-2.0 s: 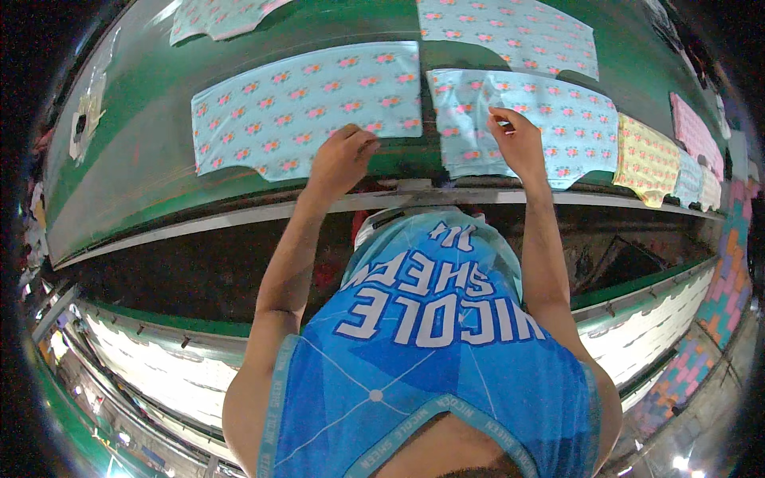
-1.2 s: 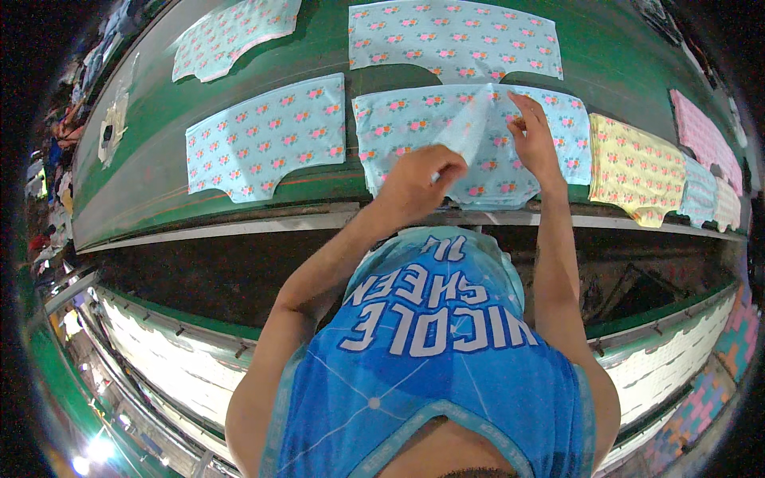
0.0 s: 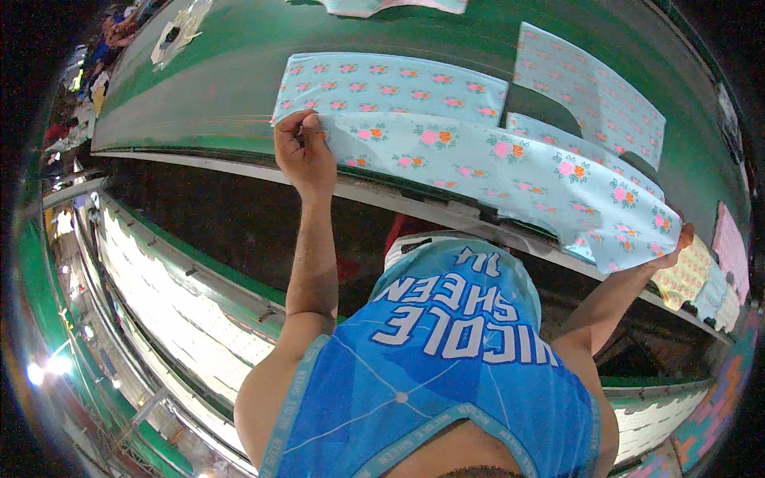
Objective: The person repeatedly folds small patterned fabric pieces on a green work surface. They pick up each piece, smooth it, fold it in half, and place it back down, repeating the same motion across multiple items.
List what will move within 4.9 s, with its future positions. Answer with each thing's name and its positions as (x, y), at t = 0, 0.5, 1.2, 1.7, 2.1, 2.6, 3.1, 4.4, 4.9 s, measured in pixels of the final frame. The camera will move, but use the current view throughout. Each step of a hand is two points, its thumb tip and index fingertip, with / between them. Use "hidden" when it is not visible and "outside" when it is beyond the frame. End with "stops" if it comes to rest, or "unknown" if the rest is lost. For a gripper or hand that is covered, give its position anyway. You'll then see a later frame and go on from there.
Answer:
light blue floral fabric piece: (502, 173) (379, 129) (385, 114) (384, 114) (377, 112) (377, 112) (387, 105) stops
light blue floral fabric piece: (574, 141) (574, 141) (574, 141) (574, 141) (574, 141) (574, 141) (574, 141) (608, 206) (606, 207)
left hand: (312, 114)/(307, 115) (229, 96)/(227, 97) (294, 63)/(292, 60) (317, 105)/(315, 101) (277, 131)/(274, 130) (314, 132)/(312, 125) (374, 144)/(378, 132) (506, 125)/(502, 120) (502, 122)/(500, 117)
right hand: (681, 242)/(680, 239) (592, 183)/(597, 167) (503, 140)/(513, 100) (495, 140)/(511, 97) (491, 136)/(495, 105) (377, 193)/(375, 188) (467, 177)/(469, 165) (617, 193)/(620, 188) (620, 184)/(623, 180)

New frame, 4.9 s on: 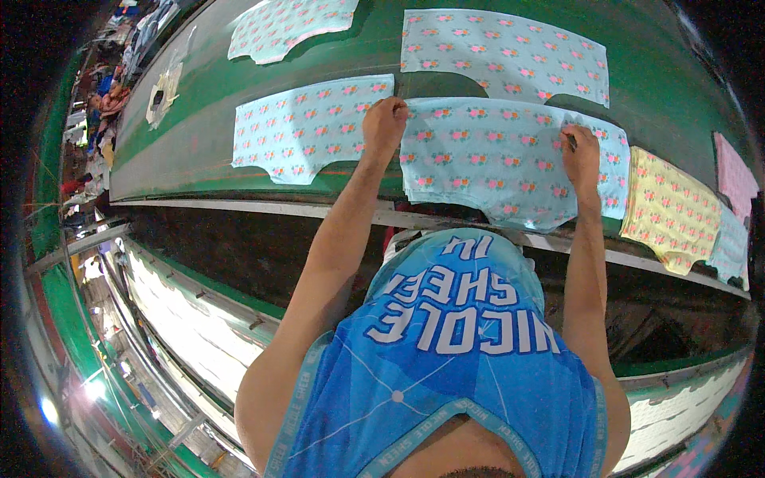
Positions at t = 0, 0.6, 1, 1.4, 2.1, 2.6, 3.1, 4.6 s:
light blue floral fabric piece: (516, 159) (519, 161) (560, 200) (464, 184) (269, 140) (297, 130) (303, 133) (310, 123)
left hand: (405, 110)/(403, 107) (438, 145)/(446, 130) (475, 301)/(497, 303) (302, 197)/(305, 185) (207, 146)/(205, 141) (244, 118)/(241, 111) (262, 124)/(261, 114) (359, 174)/(363, 169)
right hand: (564, 134)/(568, 129) (566, 136)/(571, 128) (612, 160)/(615, 144) (665, 197)/(667, 178) (418, 128)/(436, 91) (402, 128)/(410, 84) (403, 133)/(406, 86) (407, 144)/(411, 109)

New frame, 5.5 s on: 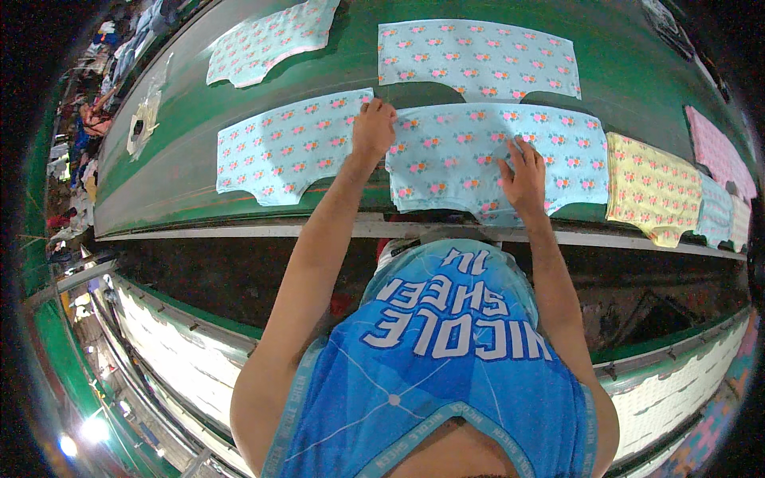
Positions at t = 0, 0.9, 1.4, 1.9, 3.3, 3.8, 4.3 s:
light blue floral fabric piece: (496, 159) (547, 206) (421, 180) (248, 175) (279, 153) (299, 160) (290, 157)
left hand: (391, 124)/(391, 115) (475, 303)/(498, 304) (267, 204)/(257, 189) (177, 212)/(171, 213) (228, 144)/(225, 134) (276, 200)/(283, 192) (287, 206)/(292, 195)
right hand: (502, 161)/(510, 141) (601, 168)/(605, 154) (619, 150)/(613, 144) (493, 148)/(496, 133) (388, 141)/(384, 103) (384, 159)/(382, 110) (393, 158)/(388, 113)

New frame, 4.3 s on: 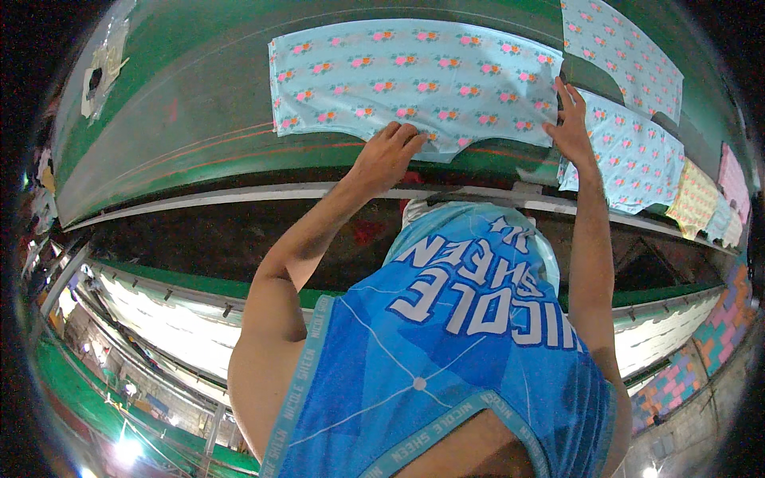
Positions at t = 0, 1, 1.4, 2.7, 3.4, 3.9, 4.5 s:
light blue floral fabric piece: (628, 158) (628, 158) (628, 158) (628, 158) (634, 164) (638, 163) (641, 193)
left hand: (409, 154)/(422, 140) (316, 117)/(297, 103) (287, 121)/(273, 116) (543, 81)/(541, 53) (555, 88)/(555, 76) (557, 92)/(568, 83) (527, 151)/(534, 147)
right hand: (546, 123)/(556, 78) (527, 115)/(531, 82) (524, 114)/(528, 79) (626, 155)/(631, 144) (659, 166)/(663, 160) (685, 186)/(685, 180) (703, 200)/(709, 194)

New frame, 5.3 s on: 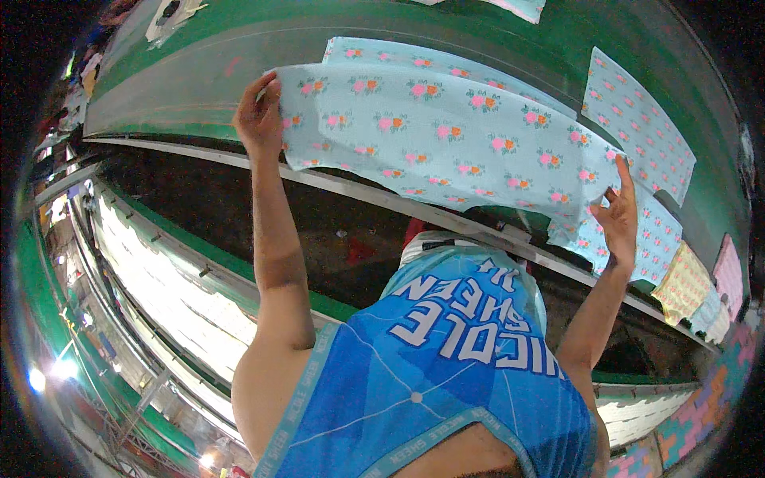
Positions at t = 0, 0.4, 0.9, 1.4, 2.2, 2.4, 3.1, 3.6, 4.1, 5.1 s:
light blue floral fabric piece: (448, 134) (438, 109) (435, 116) (449, 112) stops
light blue floral fabric piece: (646, 233) (646, 233) (646, 233) (646, 233) (646, 233) (646, 233) (633, 242) (636, 246) (639, 254) (544, 197)
left hand: (278, 83)/(274, 76) (333, 57)/(332, 46) (338, 62)/(337, 47) (411, 92)/(412, 62) (445, 137)/(454, 103) (486, 138)/(490, 129) (563, 151)/(560, 145) (559, 146)/(559, 140) (611, 289)/(617, 283) (328, 124)/(321, 116)
right hand: (592, 205)/(617, 159) (558, 165)/(578, 125) (558, 169)/(574, 127) (541, 182)/(563, 141) (541, 191)/(554, 157) (559, 192)/(572, 170) (630, 237)/(633, 231) (631, 228)/(633, 221) (629, 220)/(642, 202) (655, 242)/(665, 219)

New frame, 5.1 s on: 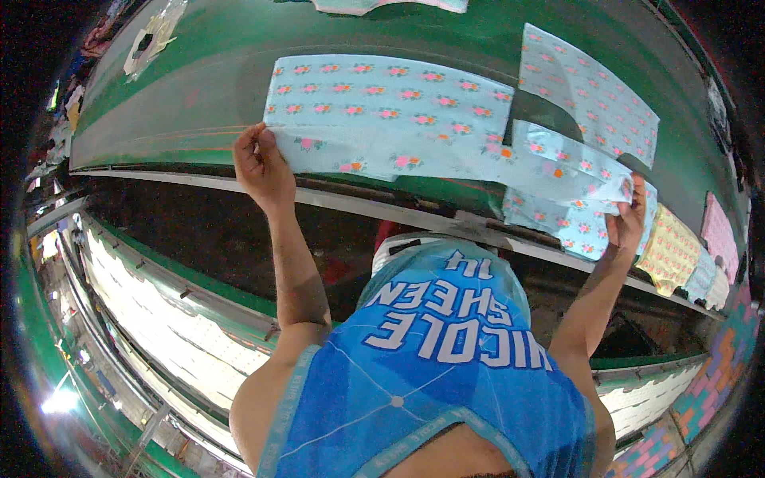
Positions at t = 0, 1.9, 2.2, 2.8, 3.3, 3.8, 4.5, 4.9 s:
light blue floral fabric piece: (460, 155) (379, 122) (383, 116) (387, 110) (393, 103) (383, 112) stops
left hand: (265, 129)/(260, 124) (269, 76)/(263, 73) (266, 119)/(264, 131) (273, 109)/(273, 113) (280, 129)/(279, 124) (323, 101)/(311, 81) (398, 184)/(411, 157) (499, 155)/(500, 146)
right hand: (621, 199)/(629, 175) (503, 139)/(517, 113) (492, 171)/(504, 139) (307, 132)/(303, 109) (289, 114)/(301, 109) (390, 133)/(392, 103) (472, 205)/(477, 187) (519, 174)/(523, 169)

